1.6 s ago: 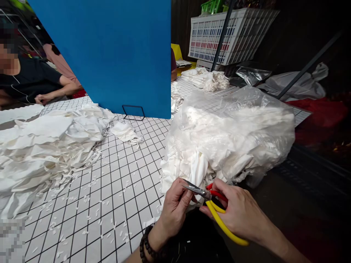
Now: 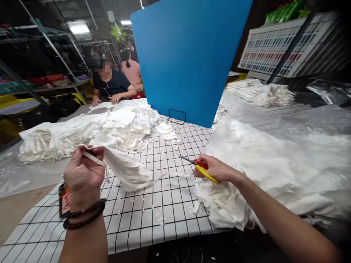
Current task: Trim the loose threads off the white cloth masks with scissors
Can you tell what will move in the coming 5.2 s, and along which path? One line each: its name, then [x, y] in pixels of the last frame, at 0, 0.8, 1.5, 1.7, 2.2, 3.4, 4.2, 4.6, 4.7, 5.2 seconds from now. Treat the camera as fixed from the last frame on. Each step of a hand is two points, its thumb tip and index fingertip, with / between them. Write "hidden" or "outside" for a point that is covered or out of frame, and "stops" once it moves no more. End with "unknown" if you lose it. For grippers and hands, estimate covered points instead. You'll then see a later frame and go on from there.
red and yellow handled scissors: [200, 166] [185, 151] [190, 150] [193, 149] [190, 123] [174, 182] [190, 197] [189, 198] stops
white cloth mask: [126, 168] [162, 141] [182, 176] [183, 176] [181, 161] [161, 178] [169, 176] stops
left hand: [88, 148]/[89, 148] [100, 74]/[112, 78] [183, 208]/[183, 214] [169, 174]/[167, 170] [168, 165]/[170, 169] [163, 194]/[168, 197] [167, 191]/[172, 196] [169, 192]/[173, 198] [169, 192]/[174, 198] [170, 192]/[174, 201]
right hand: [197, 173]/[201, 166] [172, 158]/[179, 150] [180, 156]/[189, 151] [182, 156]/[190, 150] [181, 132]/[185, 122] [164, 190]/[171, 180] [183, 208]/[189, 193] [183, 206]/[189, 195] [183, 204]/[191, 196] [187, 204]/[194, 199]

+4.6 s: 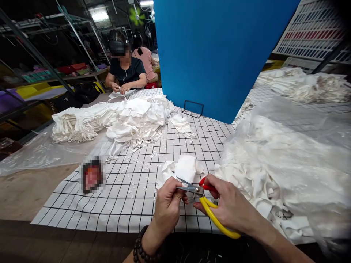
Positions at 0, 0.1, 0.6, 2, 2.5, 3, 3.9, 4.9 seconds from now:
red and yellow handled scissors: [205, 197] [205, 197] [207, 198] hidden [234, 179] [242, 185] [259, 199] [230, 104]
white cloth mask: [182, 170] [181, 170] [181, 171] [155, 144] stops
white cloth mask: hidden hidden hidden hidden hidden [254, 203] [242, 202] [197, 142]
left hand: [184, 187]/[188, 194] [184, 187]/[188, 194] [184, 187]/[188, 197] [231, 253]/[229, 228] unknown
right hand: [198, 203]/[204, 193] [198, 201]/[207, 195] [202, 202]/[210, 198] unknown

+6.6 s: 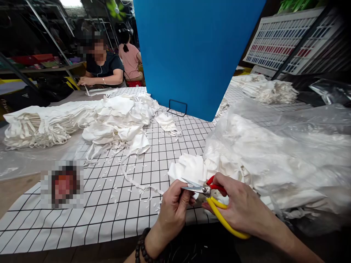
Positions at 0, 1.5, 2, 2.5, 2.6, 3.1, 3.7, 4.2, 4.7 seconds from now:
red and yellow handled scissors: [212, 196] hidden [191, 188] [195, 185] [193, 187] [160, 201] [178, 156] [188, 190] [205, 202]
white cloth mask: [188, 171] [171, 173] [161, 174] [158, 174] [158, 175] [156, 174] [162, 167] [165, 171] [167, 173]
left hand: [189, 190]/[194, 194] [133, 164]/[136, 162] [130, 171]/[127, 170] [176, 193]/[184, 190] [174, 192]/[179, 188] [173, 211]/[177, 211] [161, 192]/[166, 194] [168, 194]/[175, 193] [178, 201]/[185, 207]

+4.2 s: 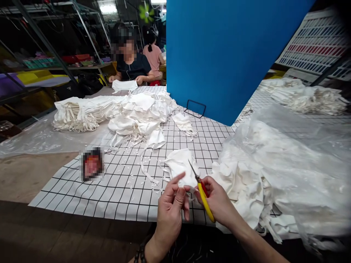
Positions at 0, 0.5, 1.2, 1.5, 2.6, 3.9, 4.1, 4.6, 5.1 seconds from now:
red and yellow handled scissors: [201, 189] [219, 203] [217, 207] [217, 207] [263, 185] [247, 194] [238, 191] [223, 187] [226, 195]
white cloth mask: [180, 167] [183, 168] [184, 169] [184, 170] [173, 156] [154, 136] stops
white cloth mask: hidden hidden hidden hidden [227, 175] [202, 164] [189, 161] [177, 159] [177, 161]
left hand: [183, 187]/[189, 188] [192, 196]/[198, 203] [194, 199]/[199, 207] [195, 199]/[200, 207] [162, 133]/[164, 137] [168, 144]/[168, 145] [154, 145]/[155, 147] [167, 166]/[164, 165] [189, 172]/[190, 173]
right hand: [194, 193]/[202, 188] [212, 214]/[221, 200] [210, 216]/[220, 205] [210, 214]/[219, 206] [245, 186]/[257, 186] [237, 192]/[243, 190] [232, 190]/[236, 187] [220, 189]/[222, 185] [218, 195]/[223, 192]

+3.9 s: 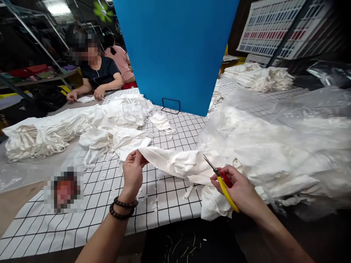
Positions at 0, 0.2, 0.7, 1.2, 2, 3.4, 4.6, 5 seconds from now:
red and yellow handled scissors: [220, 180] [213, 179] [200, 179] [202, 186] [165, 185] [181, 195] [176, 200] [184, 150]
white cloth mask: [177, 162] [168, 161] [153, 163] [152, 166] [134, 180] [145, 175] [142, 177] [144, 178]
left hand: [140, 150]/[142, 151] [130, 154]/[132, 155] [145, 173]/[143, 172] [166, 173]/[169, 174] [147, 194]/[155, 197] [160, 191]/[163, 199] [157, 196]/[160, 203] [129, 179]/[133, 182]
right hand: [212, 181]/[217, 177] [208, 180]/[212, 175] [198, 181]/[199, 177] [195, 188]/[200, 183] [156, 192]/[162, 183] [175, 202]/[181, 193] [169, 213]/[178, 199] [183, 157]/[186, 154]

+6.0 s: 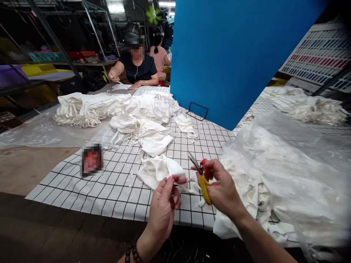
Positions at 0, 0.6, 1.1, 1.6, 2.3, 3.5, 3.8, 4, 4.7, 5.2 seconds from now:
red and yellow handled scissors: [202, 175] [181, 165] [191, 182] [199, 192] [198, 196] [250, 180] [251, 188] [245, 193] [235, 187] [228, 184]
white cloth mask: [162, 172] [159, 175] [158, 173] [159, 174] [159, 174] [147, 145] [153, 144] stops
white cloth mask: hidden hidden hidden hidden hidden [221, 184] [221, 184] [222, 184] [224, 188] [228, 198]
left hand: [173, 178]/[179, 178] [169, 185]/[176, 188] [172, 183]/[179, 185] [179, 188]/[185, 190] [178, 190]/[184, 195] [157, 106]/[157, 108] [201, 179]/[195, 173] [204, 183]/[200, 184] [227, 204]/[227, 211] [227, 208]/[231, 217]
right hand: [196, 181]/[199, 173] [173, 172]/[178, 163] [182, 184]/[189, 177] [192, 202]/[200, 189] [191, 203]/[203, 195] [234, 180]/[244, 181] [236, 188]/[246, 186] [233, 191]/[242, 187] [227, 190]/[234, 181] [223, 192]/[224, 183]

